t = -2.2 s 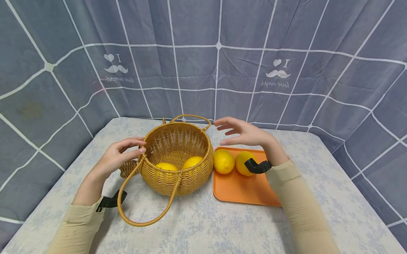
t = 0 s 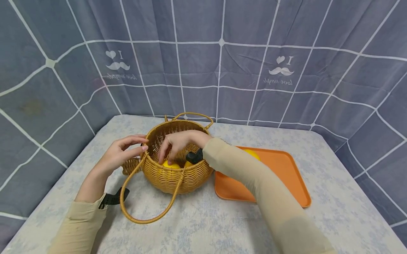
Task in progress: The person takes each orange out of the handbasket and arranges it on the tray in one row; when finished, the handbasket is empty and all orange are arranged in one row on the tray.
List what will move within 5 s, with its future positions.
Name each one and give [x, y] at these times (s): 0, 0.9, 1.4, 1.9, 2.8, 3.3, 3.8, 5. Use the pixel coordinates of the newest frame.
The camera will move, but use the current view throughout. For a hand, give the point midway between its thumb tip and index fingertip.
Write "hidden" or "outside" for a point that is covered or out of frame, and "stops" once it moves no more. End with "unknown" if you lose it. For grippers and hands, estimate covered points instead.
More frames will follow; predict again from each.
yellow-orange citrus fruit: [170, 166] [170, 165] [170, 163] [170, 163] [171, 161] [171, 160] [171, 161] [174, 154]
right hand: [162, 164] [164, 162] [162, 161] [163, 162] [162, 161] [164, 161] [166, 162] [169, 154]

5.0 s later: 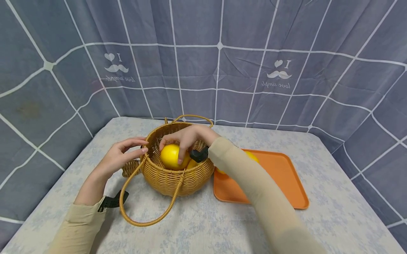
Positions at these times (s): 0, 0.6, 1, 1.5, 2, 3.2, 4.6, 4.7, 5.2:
yellow-orange citrus fruit: [172, 157] [195, 133] [224, 127] [255, 134] [272, 149] [274, 167] [269, 166] stops
right hand: [167, 157] [192, 130] [223, 125] [255, 132] [273, 146] [273, 161] [268, 164] stops

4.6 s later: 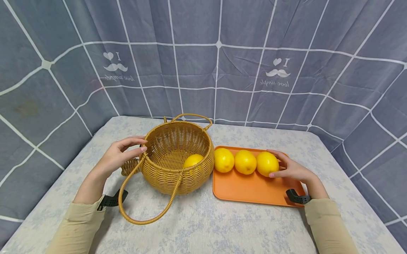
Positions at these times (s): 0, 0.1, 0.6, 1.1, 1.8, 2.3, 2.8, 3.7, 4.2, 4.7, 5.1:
right hand: [267, 162] [267, 162] [267, 163] [267, 164] [267, 164] [271, 160] [250, 139] [172, 134] [171, 149] [182, 157] [184, 159]

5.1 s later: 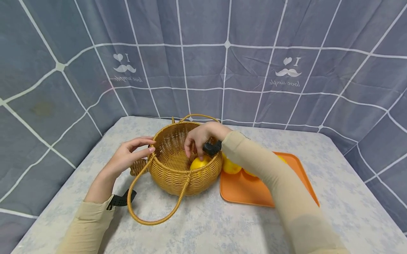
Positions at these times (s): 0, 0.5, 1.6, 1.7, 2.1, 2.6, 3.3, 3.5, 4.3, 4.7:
yellow-orange citrus fruit: [200, 164] [198, 163] [195, 164] [198, 164] [201, 164] [198, 166] [186, 167] [181, 169] stops
right hand: [192, 159] [191, 158] [185, 160] [185, 161] [187, 163] [189, 167] [180, 166] [177, 165] stops

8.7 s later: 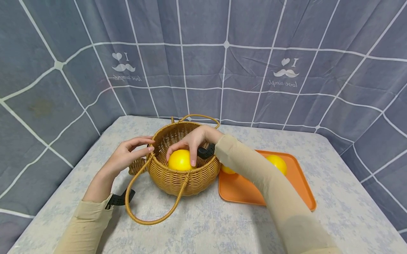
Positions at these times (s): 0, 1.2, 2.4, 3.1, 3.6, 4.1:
yellow-orange citrus fruit: [181, 162] [228, 121] hidden [301, 172] [299, 171] [298, 169]
right hand: [177, 164] [225, 118] unknown

